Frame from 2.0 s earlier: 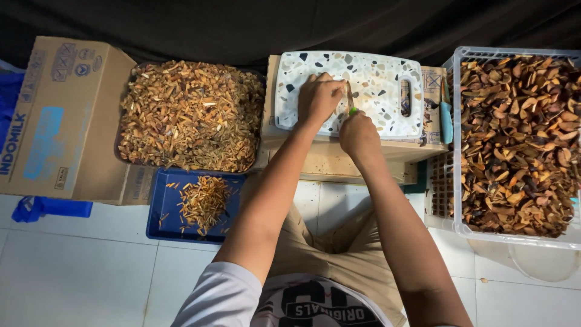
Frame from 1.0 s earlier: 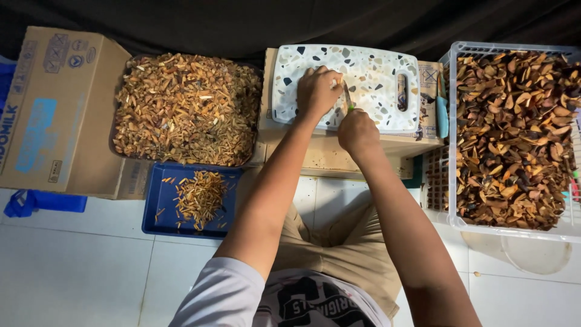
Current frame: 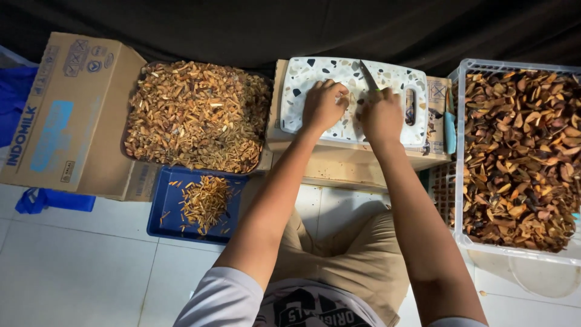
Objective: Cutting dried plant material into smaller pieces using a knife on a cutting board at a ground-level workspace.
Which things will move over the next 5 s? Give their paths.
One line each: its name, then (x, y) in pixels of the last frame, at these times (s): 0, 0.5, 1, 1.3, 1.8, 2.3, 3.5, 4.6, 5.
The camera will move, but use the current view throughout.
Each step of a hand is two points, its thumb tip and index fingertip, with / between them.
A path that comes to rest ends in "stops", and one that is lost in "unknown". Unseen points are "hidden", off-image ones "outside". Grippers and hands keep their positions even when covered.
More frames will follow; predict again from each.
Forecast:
brown dried plant piece: (344, 96) (345, 99) (338, 95) (335, 98) (280, 118) (194, 188) hidden hidden hidden
left hand: (345, 101)/(345, 95) (340, 99)/(342, 98) (334, 97)/(338, 94) (330, 101)/(336, 98) (277, 124)/(277, 116) (189, 192)/(187, 187) (331, 167)/(328, 151) (518, 187)/(523, 185) (534, 205)/(536, 205)
right hand: (364, 108)/(373, 99) (352, 102)/(351, 100) (347, 100)/(345, 96) (339, 109)/(348, 101) (279, 120)/(276, 127) (196, 184)/(195, 186) (358, 189)/(330, 184) (527, 201)/(536, 198) (529, 213)/(542, 209)

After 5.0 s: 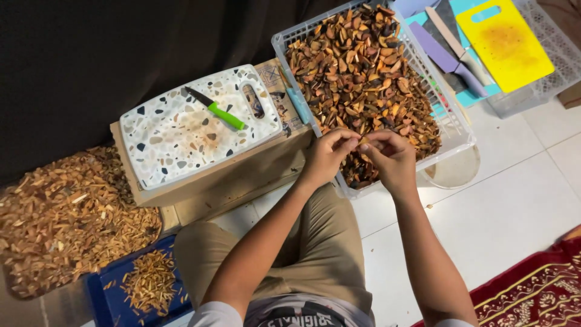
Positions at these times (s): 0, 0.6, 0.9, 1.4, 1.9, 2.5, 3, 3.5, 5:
green-handled knife: (214, 108) (214, 108) (214, 108) (210, 106) (205, 127) (206, 136) (213, 131) (217, 132) (212, 135)
brown dried plant piece: (360, 142) (325, 157) (261, 166) (188, 120) (186, 123) stops
left hand: (355, 138)/(359, 136) (321, 152)/(326, 154) (253, 158)/(253, 154) (182, 116)/(187, 116) (187, 127)/(183, 120) (190, 126)/(186, 121) stops
right hand: (361, 146)/(368, 137) (316, 164)/(325, 154) (259, 168)/(264, 164) (217, 128)/(220, 110) (205, 150)/(206, 135) (210, 159)/(211, 147) (214, 149)/(222, 147) (219, 149)/(229, 149) (219, 155)/(226, 150)

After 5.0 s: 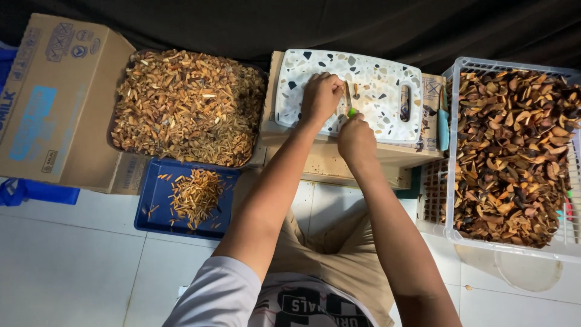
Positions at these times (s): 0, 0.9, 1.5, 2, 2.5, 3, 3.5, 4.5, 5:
green-handled knife: (350, 107) (350, 111) (350, 107) (350, 108) (349, 104) (374, 107) (388, 93) stops
brown dried plant piece: (344, 88) (346, 86) (347, 87) (347, 88) (350, 87) (349, 88) (345, 87) (339, 88) (294, 109)
left hand: (341, 89)/(341, 86) (341, 89)/(341, 87) (340, 89)/(341, 88) (340, 89)/(340, 87) (341, 89)/(340, 87) (339, 89)/(339, 87) (337, 88)/(341, 81) (334, 89)/(335, 91) (286, 106)/(289, 99)
right hand: (352, 128)/(356, 127) (354, 132)/(359, 135) (352, 127)/(356, 129) (353, 128)/(355, 128) (347, 118)/(353, 122) (369, 127)/(374, 130) (351, 94)/(358, 86) (340, 93)/(346, 90) (293, 110)/(291, 113)

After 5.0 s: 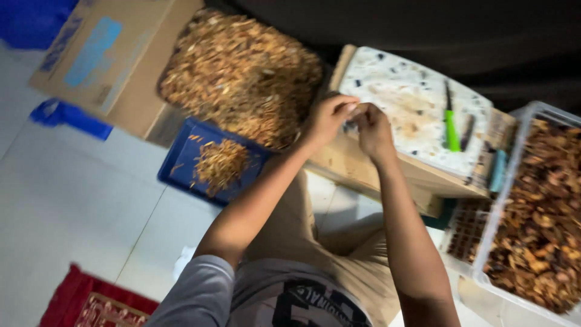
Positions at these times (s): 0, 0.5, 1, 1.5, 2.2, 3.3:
brown dried plant piece: (355, 110) (217, 155) hidden hidden hidden hidden
left hand: (350, 105)/(354, 99) (220, 155)/(220, 149) (198, 154)/(205, 155) (392, 186)/(406, 148) (533, 233)/(535, 232) (579, 247)/(566, 249)
right hand: (353, 110)/(350, 113) (221, 154)/(221, 156) (219, 162)/(224, 166) (411, 157)/(378, 135) outside (577, 259)/(568, 265)

